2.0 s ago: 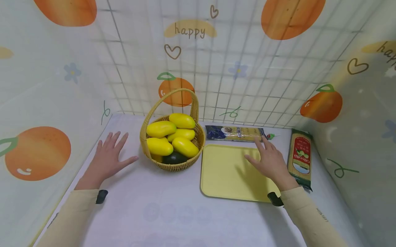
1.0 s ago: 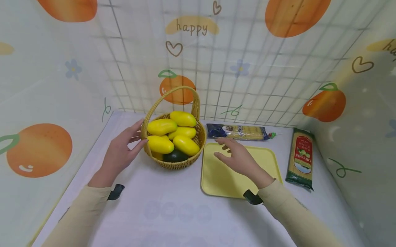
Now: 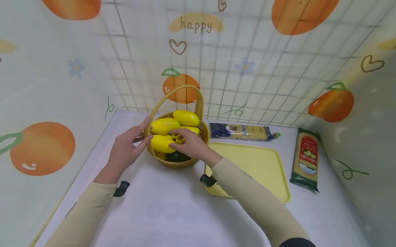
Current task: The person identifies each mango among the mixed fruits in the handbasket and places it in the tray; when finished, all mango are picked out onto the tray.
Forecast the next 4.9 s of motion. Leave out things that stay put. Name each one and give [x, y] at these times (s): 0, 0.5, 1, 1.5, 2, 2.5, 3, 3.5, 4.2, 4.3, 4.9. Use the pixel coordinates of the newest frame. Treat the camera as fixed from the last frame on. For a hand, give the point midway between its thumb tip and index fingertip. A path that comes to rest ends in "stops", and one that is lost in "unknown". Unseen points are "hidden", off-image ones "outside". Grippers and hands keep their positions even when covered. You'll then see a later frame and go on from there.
yellow mango: [163, 143] [161, 143] [162, 143] [173, 144] [211, 145] [227, 148] [222, 149] [222, 150] [221, 146] stops
right hand: [168, 139] [159, 141] [159, 142] [172, 142] [209, 146] [224, 149] [221, 151] [220, 150] [200, 140] [193, 138] [185, 141]

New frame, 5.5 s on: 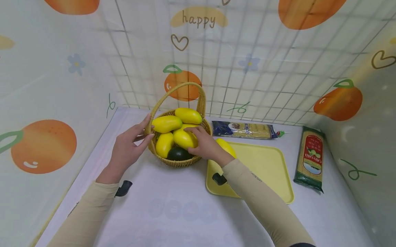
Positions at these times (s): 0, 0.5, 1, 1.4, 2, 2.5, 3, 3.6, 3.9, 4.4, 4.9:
yellow mango: [185, 139] [199, 135] [243, 141] [252, 152] stops
yellow mango: [166, 123] [166, 123] [166, 123] [166, 123] [166, 123] [166, 123] [166, 123] [163, 125] [164, 125] [167, 126] [185, 133]
right hand: [185, 139] [197, 134] [239, 140] [249, 148] [248, 144] [223, 137] [184, 127] [161, 127] [164, 126] [166, 128] [185, 133]

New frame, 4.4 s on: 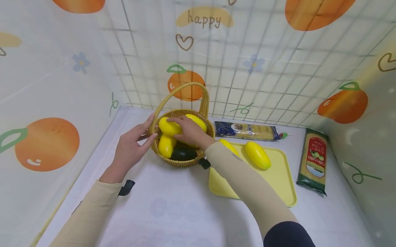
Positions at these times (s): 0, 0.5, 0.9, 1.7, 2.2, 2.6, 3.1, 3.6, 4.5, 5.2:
yellow mango: [170, 126] [189, 133] [223, 143] [283, 156] [280, 158] stops
right hand: [169, 128] [188, 133] [223, 144] [281, 156] [279, 157] [276, 153] [246, 145] [215, 134] [190, 124] [190, 123]

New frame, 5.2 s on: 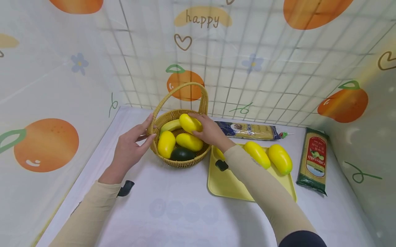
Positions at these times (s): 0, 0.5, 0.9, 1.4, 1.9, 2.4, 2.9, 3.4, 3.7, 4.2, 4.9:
yellow mango: [190, 124] [198, 128] [214, 142] [225, 168] [223, 176] [226, 175] stops
yellow mango: [189, 142] [189, 142] [189, 142] [189, 142] [189, 142] [189, 142] [189, 142] [189, 142] [192, 133] [188, 135] [189, 135]
right hand: [189, 123] [196, 127] [211, 139] [222, 165] [219, 172] [221, 169] [218, 155] [201, 135] [192, 130] [188, 135] [189, 136]

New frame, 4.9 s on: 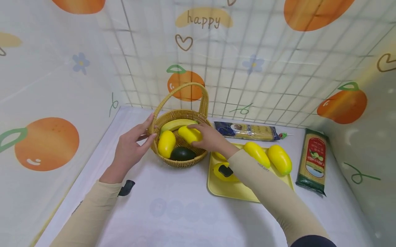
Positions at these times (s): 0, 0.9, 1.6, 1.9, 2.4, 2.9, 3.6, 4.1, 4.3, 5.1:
yellow mango: [190, 135] [250, 162] [255, 178] stops
yellow mango: [166, 143] [166, 143] [166, 143] [166, 143] [166, 143] [166, 143] [165, 143] [162, 142] [161, 141] [174, 133]
right hand: [189, 136] [246, 162] [250, 176] [251, 174] [237, 158] [197, 142] [167, 139] [161, 139] [161, 138] [172, 130]

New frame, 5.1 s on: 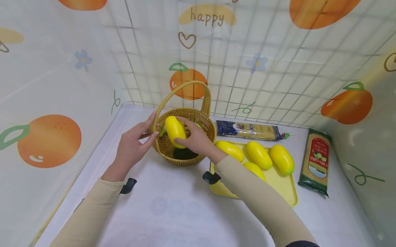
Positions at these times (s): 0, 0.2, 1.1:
yellow mango: [176, 132] [191, 135] [280, 170]
right hand: [174, 129] [189, 131] [277, 168]

